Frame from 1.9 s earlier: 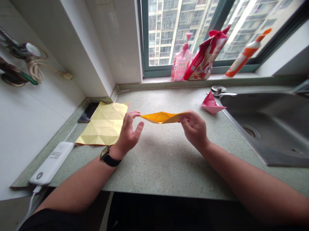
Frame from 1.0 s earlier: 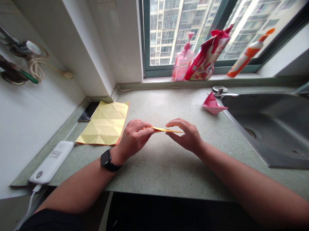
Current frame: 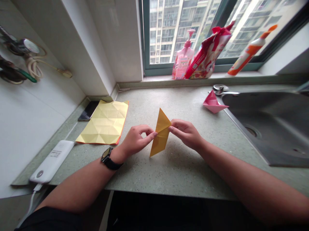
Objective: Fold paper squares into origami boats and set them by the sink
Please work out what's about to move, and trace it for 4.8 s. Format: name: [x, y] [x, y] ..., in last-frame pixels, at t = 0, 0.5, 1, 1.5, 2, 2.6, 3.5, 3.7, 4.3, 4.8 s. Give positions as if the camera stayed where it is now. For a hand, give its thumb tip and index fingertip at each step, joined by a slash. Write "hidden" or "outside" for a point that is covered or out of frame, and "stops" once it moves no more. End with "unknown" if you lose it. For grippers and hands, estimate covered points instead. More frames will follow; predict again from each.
orange origami boat: [160, 132] [155, 136] [156, 137] [156, 139] [155, 138] [156, 137] stops
left hand: [157, 133]/[154, 139] [153, 130]/[148, 138] [155, 136]/[158, 126] [154, 130]/[155, 121] [155, 127]/[156, 115] [158, 147]/[157, 125] [154, 145]/[154, 117] [154, 140]/[152, 115] [154, 126]/[153, 115] [145, 120]/[152, 114]
right hand: [166, 128]/[169, 134] [159, 141]/[154, 131] [157, 144]/[153, 129] [157, 144]/[154, 128] [158, 143]/[154, 128] [157, 145]/[154, 127] [156, 148]/[154, 128] [156, 148]/[154, 129] [157, 147]/[154, 128] [159, 146]/[155, 128]

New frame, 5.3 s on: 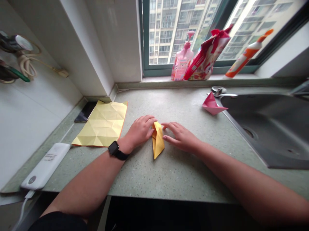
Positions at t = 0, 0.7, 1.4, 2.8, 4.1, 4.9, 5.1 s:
orange origami boat: [158, 139] [163, 134] [162, 133] [162, 132] [164, 132] [168, 128] [176, 117]
left hand: [153, 130]/[158, 123] [154, 127]/[158, 116] [155, 131]/[151, 130] [154, 132]/[155, 131] [155, 124]/[151, 130] [158, 125]/[149, 133] [156, 123]/[149, 130]
right hand: [162, 137]/[159, 126] [169, 134]/[162, 122] [166, 133]/[166, 132] [169, 131]/[168, 131] [166, 131]/[168, 133] [169, 125]/[170, 128] [177, 114]/[178, 118]

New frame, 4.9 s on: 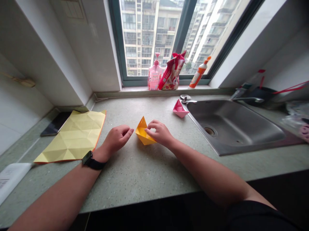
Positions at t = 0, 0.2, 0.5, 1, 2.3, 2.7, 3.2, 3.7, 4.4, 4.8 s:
orange origami boat: [144, 133] [150, 123] [170, 103] [199, 88] [191, 102] [189, 108] [189, 108] [188, 108] stops
pink origami boat: [180, 110] [180, 110] [180, 110] [180, 110] [180, 113] [180, 114] stops
left hand: [133, 131]/[126, 139] [132, 129]/[125, 136] [138, 130]/[133, 136] [166, 116]/[168, 116] [173, 115]/[174, 115] [173, 115]/[174, 116] [173, 115]/[174, 116] [173, 115]/[174, 116] [174, 114]/[175, 115] [175, 113]/[177, 115]
right hand: [145, 130]/[146, 133] [151, 120]/[152, 123] [172, 101]/[171, 106] [201, 86]/[202, 89] [192, 102]/[194, 103] [187, 107]/[190, 108] [188, 108]/[190, 108] [187, 108]/[189, 108] [187, 108]/[188, 109] [186, 107]/[186, 109]

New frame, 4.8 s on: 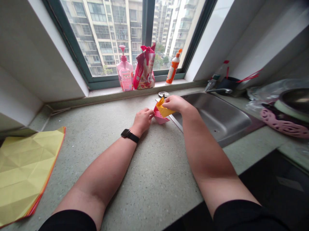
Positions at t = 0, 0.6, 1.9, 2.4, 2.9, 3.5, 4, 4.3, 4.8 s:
orange origami boat: [164, 109] [162, 112] [158, 111] [158, 111] [160, 110] [158, 112] stops
right hand: [164, 107]/[164, 109] [163, 111]/[164, 112] [158, 114]/[162, 116] [161, 112]/[160, 113] [161, 109]/[163, 112] [164, 107]/[165, 109] [155, 116]/[159, 115] [158, 112]/[162, 112] [162, 103]/[164, 106]

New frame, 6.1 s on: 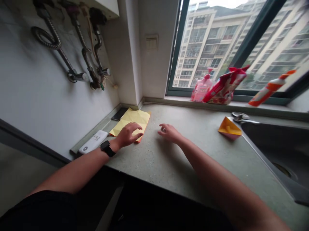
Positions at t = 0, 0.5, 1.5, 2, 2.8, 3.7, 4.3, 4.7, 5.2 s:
creased pale yellow paper sheet: [132, 121] [131, 123] [135, 123] [166, 126] [173, 136] [175, 139] [174, 138] [174, 139] [174, 135]
left hand: [143, 134]/[141, 131] [136, 140]/[136, 138] [132, 126]/[132, 128] [180, 142]/[178, 144] [183, 170]/[194, 163] [184, 178]/[196, 163] stops
right hand: [159, 132]/[158, 128] [150, 143]/[145, 141] [160, 129]/[157, 127] [188, 116]/[186, 116] [184, 125]/[182, 124] [156, 133]/[154, 122] [164, 122]/[162, 115] [170, 134]/[167, 125] [181, 121]/[180, 114]

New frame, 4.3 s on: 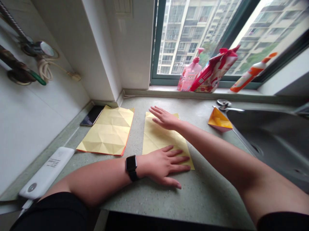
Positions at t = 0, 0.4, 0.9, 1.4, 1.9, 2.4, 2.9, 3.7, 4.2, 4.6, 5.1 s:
creased pale yellow paper sheet: [164, 138] [164, 138] [164, 137] [164, 140] [164, 139] [165, 138] [162, 136] [161, 137] [164, 138] [165, 140] [170, 146]
left hand: [181, 189]/[190, 169] [181, 191]/[191, 169] [180, 190]/[190, 169] [189, 212]/[201, 194] [165, 145]/[161, 130] [173, 164]/[180, 155] [183, 155]/[182, 139] [148, 174]/[150, 156] [143, 156]/[144, 159] [149, 151]/[146, 152] [152, 141]/[146, 142]
right hand: [151, 120]/[148, 111] [159, 133]/[154, 122] [170, 116]/[167, 108] [161, 128]/[157, 120] [161, 127]/[157, 120] [168, 121]/[162, 116] [174, 122]/[167, 118] [175, 122]/[167, 120] [175, 122]/[168, 120] [174, 129]/[169, 126] [214, 128]/[185, 136]

